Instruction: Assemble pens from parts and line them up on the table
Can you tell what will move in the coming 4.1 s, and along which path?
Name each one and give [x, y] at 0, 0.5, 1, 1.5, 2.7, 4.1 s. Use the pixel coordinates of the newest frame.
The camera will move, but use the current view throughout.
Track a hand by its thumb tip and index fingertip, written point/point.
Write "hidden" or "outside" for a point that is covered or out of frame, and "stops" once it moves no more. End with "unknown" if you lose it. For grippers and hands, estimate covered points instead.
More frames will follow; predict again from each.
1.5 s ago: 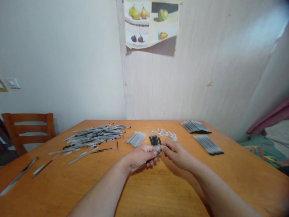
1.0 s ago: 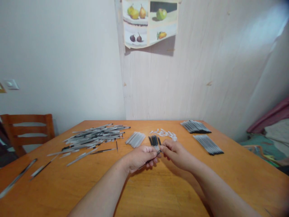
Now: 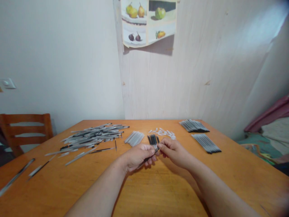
grey pen with black tip: [149, 157] [152, 153] [155, 151] [146, 142] [145, 141] [144, 139]
left hand: [157, 150]/[158, 156] [161, 150]/[159, 153] [165, 147]/[162, 153] [148, 136]/[148, 136] [146, 135]/[146, 136] [144, 133]/[144, 134]
right hand: [159, 145]/[161, 152] [159, 141]/[162, 148] [161, 136]/[164, 144] [182, 133]/[180, 134] [175, 132]/[175, 134] unknown

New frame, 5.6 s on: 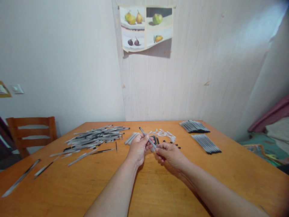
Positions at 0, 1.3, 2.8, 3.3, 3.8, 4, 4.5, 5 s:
grey pen with black tip: [148, 139] [150, 140] [163, 148] [166, 143] [204, 136] [200, 137] hidden hidden
left hand: [149, 135]/[148, 137] [152, 136]/[152, 139] [160, 149]/[164, 147] [160, 149]/[161, 139] [156, 145]/[157, 140] stops
right hand: [155, 150]/[157, 152] [159, 149]/[160, 152] [170, 147]/[172, 153] [176, 147]/[177, 151] [200, 137]/[203, 143] [200, 138]/[206, 144] [201, 141]/[207, 146] unknown

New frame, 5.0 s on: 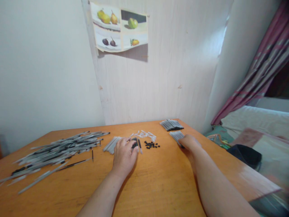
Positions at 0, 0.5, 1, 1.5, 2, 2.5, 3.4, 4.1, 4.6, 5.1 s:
translucent pen barrel: hidden hidden hidden hidden hidden [123, 148] [124, 143] [125, 142] [126, 141] [128, 139]
black ink refill: [140, 145] [140, 145] [140, 145] [140, 145] [140, 145] [140, 145] [140, 145] [139, 146] [143, 147] [146, 150]

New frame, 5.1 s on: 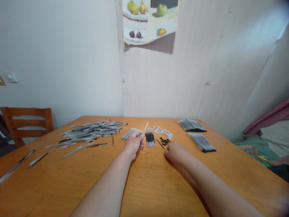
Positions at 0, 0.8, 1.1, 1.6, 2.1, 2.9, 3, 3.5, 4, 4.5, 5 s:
translucent pen barrel: [144, 131] [148, 130] [148, 130] [152, 129] [151, 128] [148, 128] [149, 130] [152, 150] [154, 158] stops
black ink refill: [161, 145] [163, 145] [162, 146] [158, 142] [157, 143] [180, 125] [180, 125] [176, 131] [173, 135] [172, 135] [165, 139]
left hand: [144, 137]/[144, 135] [148, 138]/[148, 138] [149, 138]/[149, 139] [153, 138]/[154, 138] [151, 136]/[152, 135] [143, 129]/[142, 127] [142, 128]/[142, 127] [153, 136]/[157, 137] [162, 146]/[166, 150] stops
right hand: [169, 152]/[169, 153] [169, 151]/[169, 152] [170, 152]/[170, 153] [165, 148]/[166, 153] [161, 149]/[160, 149] [178, 129]/[177, 124] [177, 128]/[177, 123] [184, 124]/[182, 122] [180, 126]/[182, 125] [177, 127]/[179, 126] [167, 134]/[166, 138]

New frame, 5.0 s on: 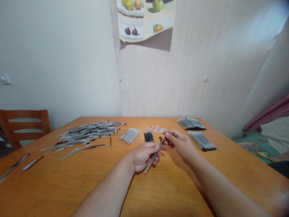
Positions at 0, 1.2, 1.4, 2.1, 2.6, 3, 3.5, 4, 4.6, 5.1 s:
translucent pen barrel: [153, 159] [147, 154] [147, 154] [148, 154] [148, 155] [150, 158] stops
small black pen tip: hidden hidden hidden [172, 140] [174, 135] [164, 141] [163, 146] stops
left hand: [160, 145]/[164, 150] [154, 141]/[157, 141] [154, 141]/[158, 141] [155, 141]/[158, 142] [157, 142]/[160, 144] [160, 145]/[163, 149] [161, 148]/[164, 153] [162, 150]/[165, 156] stops
right hand: [166, 133]/[165, 138] [178, 139]/[174, 138] [176, 141]/[174, 142] [174, 142]/[174, 144] [175, 135]/[174, 138] [166, 143]/[166, 144] [167, 148]/[165, 148] [166, 150]/[165, 149] [164, 148]/[165, 150] [162, 143]/[166, 151]

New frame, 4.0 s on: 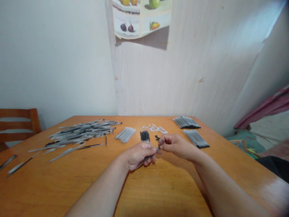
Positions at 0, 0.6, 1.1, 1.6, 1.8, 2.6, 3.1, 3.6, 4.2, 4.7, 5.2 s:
translucent pen barrel: [146, 158] [146, 157] [146, 157] [146, 157] [146, 158] [146, 158] [150, 156] [148, 154] [147, 148] [144, 145] [144, 145]
small black pen tip: [159, 146] [159, 146] [159, 145] [159, 145] [159, 146] [158, 145] [160, 141] [159, 140] [154, 134] [148, 130] [147, 130]
left hand: [158, 148]/[160, 155] [157, 147]/[159, 154] [157, 147]/[159, 154] [158, 147]/[160, 155] [159, 148]/[159, 156] [158, 146]/[160, 154] [159, 148]/[156, 153] [159, 146]/[154, 149] [155, 142]/[152, 144] [149, 137]/[148, 141] [149, 137]/[148, 141]
right hand: [162, 148]/[160, 148] [160, 147]/[161, 149] [157, 141]/[162, 149] [157, 143]/[162, 152] [156, 143]/[162, 154] [157, 142]/[161, 150] [158, 138]/[164, 145] [159, 136]/[161, 143] [168, 130]/[167, 134] [169, 136]/[165, 135] [172, 137]/[169, 137]

